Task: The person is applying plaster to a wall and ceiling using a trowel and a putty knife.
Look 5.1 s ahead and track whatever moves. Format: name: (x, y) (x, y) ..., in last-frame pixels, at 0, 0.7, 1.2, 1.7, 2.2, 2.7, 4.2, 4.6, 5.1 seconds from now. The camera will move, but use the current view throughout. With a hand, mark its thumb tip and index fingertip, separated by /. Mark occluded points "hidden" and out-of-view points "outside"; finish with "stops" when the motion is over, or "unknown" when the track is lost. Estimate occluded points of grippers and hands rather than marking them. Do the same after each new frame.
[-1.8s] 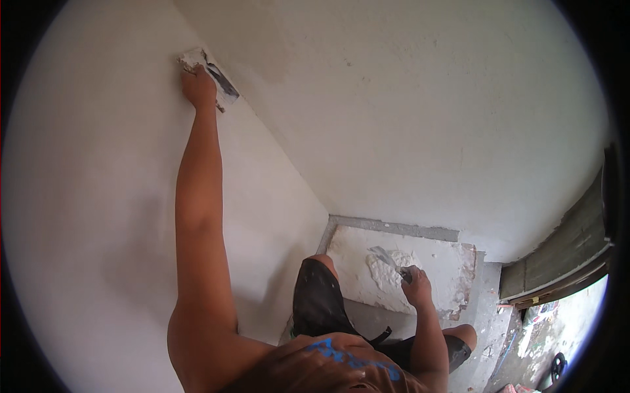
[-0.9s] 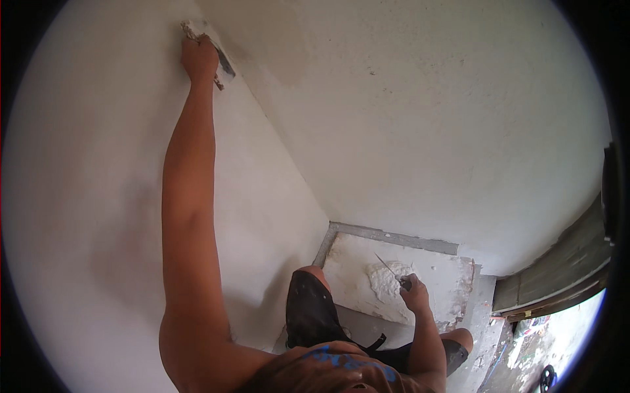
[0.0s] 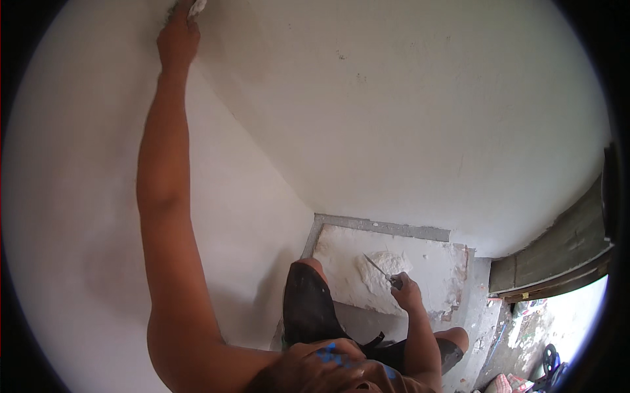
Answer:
rectangular plastering trowel: (189, 10) (165, 5) (267, 132) (251, 139) (237, 145) (208, 92) (351, 240) stops
wide metal putty knife: (382, 271) (383, 271) (382, 273) (386, 271) (389, 271) (386, 274) (397, 299) (419, 300) (406, 303)
left hand: (195, 22)/(192, 3) (166, 12)/outside (259, 136)/(268, 115) outside (230, 126)/(223, 118) (204, 70)/(197, 68) (337, 224)/(338, 219) (341, 222)/(343, 218) (341, 226)/(343, 223)
right hand: (393, 288)/(397, 279) (393, 288)/(398, 279) (393, 289)/(396, 279) (397, 289)/(401, 280) (398, 290)/(403, 281) (396, 291)/(401, 282) (407, 317)/(403, 307) (426, 318)/(425, 316) (413, 319)/(409, 320)

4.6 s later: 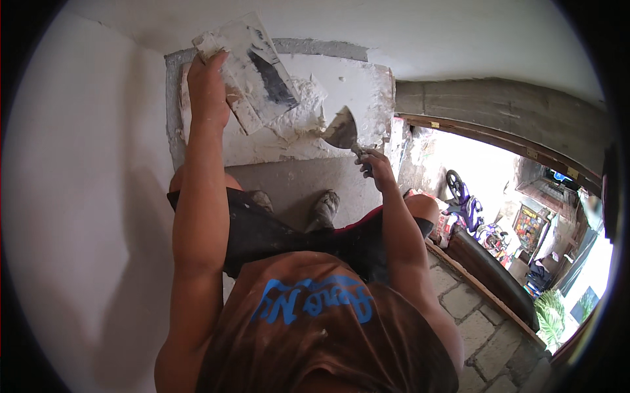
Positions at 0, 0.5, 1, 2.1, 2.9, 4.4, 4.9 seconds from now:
rectangular plastering trowel: (248, 73) (247, 76) (245, 85) (301, 92) hidden hidden hidden
wide metal putty knife: (346, 136) (326, 139) (356, 118) (351, 109) (320, 118) (324, 116) (315, 113)
left hand: (224, 51)/(222, 44) (223, 59)/(223, 52) (231, 60)/(232, 58) (276, 53)/(297, 55) unknown
right hand: (364, 158)/(358, 153) (342, 157)/(337, 158) (378, 152)/(367, 147) (359, 151)/(370, 133) (342, 144)/(341, 133) stops

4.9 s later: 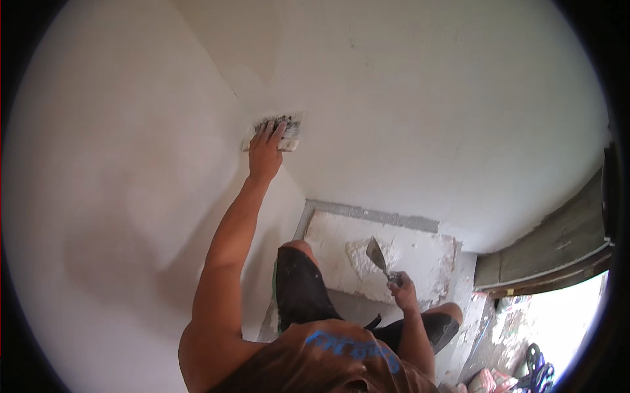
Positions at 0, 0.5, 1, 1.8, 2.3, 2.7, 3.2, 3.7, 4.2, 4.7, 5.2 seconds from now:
rectangular plastering trowel: (275, 133) (213, 81) (253, 79) (254, 74) (254, 70) (233, 112) (231, 80) (196, 58) (275, 39) outside (248, 60)
left hand: (272, 140)/(278, 116) (214, 75)/(209, 76) (259, 81)/(254, 80) outside (255, 83)/(262, 54) (246, 116)/(239, 103) (239, 77)/(231, 78) (197, 50)/(195, 55) (263, 33)/(253, 25) outside (250, 74)/(262, 46)

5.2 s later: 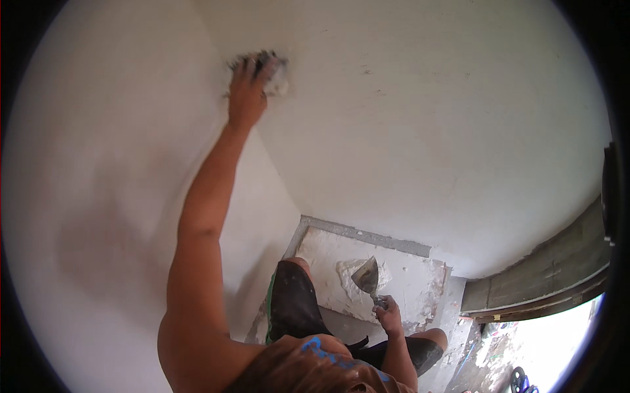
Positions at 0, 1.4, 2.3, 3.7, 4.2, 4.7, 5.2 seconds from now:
rectangular plastering trowel: (259, 75) (242, 116) (333, 244) (321, 264) (321, 262) (353, 274) (349, 269)
wide metal putty knife: (369, 282) (378, 282) (362, 245) (391, 314) (384, 294) (376, 293) (385, 282)
left hand: (259, 88)/(274, 61) (276, 118)/(264, 103) (317, 229)/(321, 222) (306, 251)/(310, 250) (310, 250)/(314, 249) (342, 255)/(353, 258) (336, 253)/(347, 251)
right hand: (376, 308)/(379, 301) (385, 313)/(387, 306) (365, 277)/(371, 261) (395, 329)/(402, 324) (383, 314)/(389, 310) (387, 314)/(388, 302) (394, 306)/(397, 297)

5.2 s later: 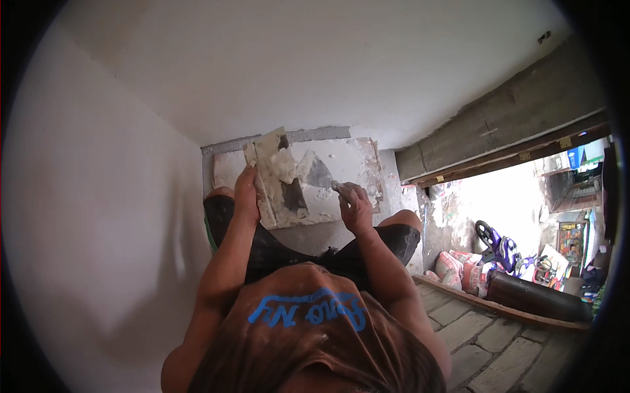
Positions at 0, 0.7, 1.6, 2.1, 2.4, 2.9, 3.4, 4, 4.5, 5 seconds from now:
rectangular plastering trowel: (277, 178) (281, 181) (112, 59) (197, 118) (207, 141) (201, 132) (251, 160) (217, 168) (116, 84) (165, 64)
wide metal putty knife: (321, 176) (322, 178) (315, 185) (308, 168) (288, 152) (317, 149) (285, 116) (286, 146) (317, 185) (323, 182)
left hand: (255, 167)/(265, 159) (263, 165)/(277, 161) (127, 55)/(110, 55) (180, 118)/(175, 104) (187, 139)/(188, 127) (177, 137)/(173, 122) (226, 155)/(227, 133) (189, 159)/(204, 147) (125, 84)/(112, 87) (166, 76)/(146, 65)
right hand: (342, 197)/(341, 186) (339, 201)/(336, 197) (338, 203)/(333, 202) (330, 192)/(323, 185) (310, 183)/(313, 168) (332, 183)/(326, 181) (313, 155)/(305, 150) (319, 162)/(311, 147) (338, 202)/(335, 187) (339, 200)/(337, 185)

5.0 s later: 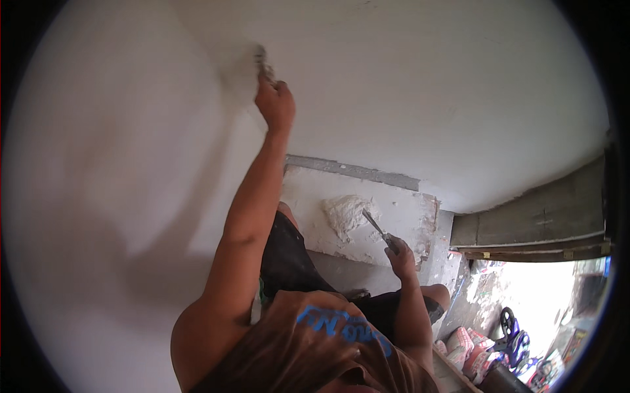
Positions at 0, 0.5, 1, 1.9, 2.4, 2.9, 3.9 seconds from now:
rectangular plastering trowel: (266, 73) (241, 81) (207, 34) (270, 117) (222, 82) (226, 76) (194, 25)
wide metal putty knife: (378, 228) (376, 237) (369, 228) (365, 242) (367, 237) (364, 233) (362, 227)
left hand: (264, 84)/(247, 67) (263, 92)/(245, 77) (214, 47)/(214, 15) (270, 125)/(277, 102) (237, 89)/(224, 77) (247, 89)/(230, 81) (218, 30)/(202, 22)
right hand: (386, 250)/(390, 236) (387, 258)/(390, 245) (381, 250)/(384, 237) (379, 260)/(381, 247) (381, 256)/(384, 244) (380, 254)/(381, 242) (378, 249)/(380, 236)

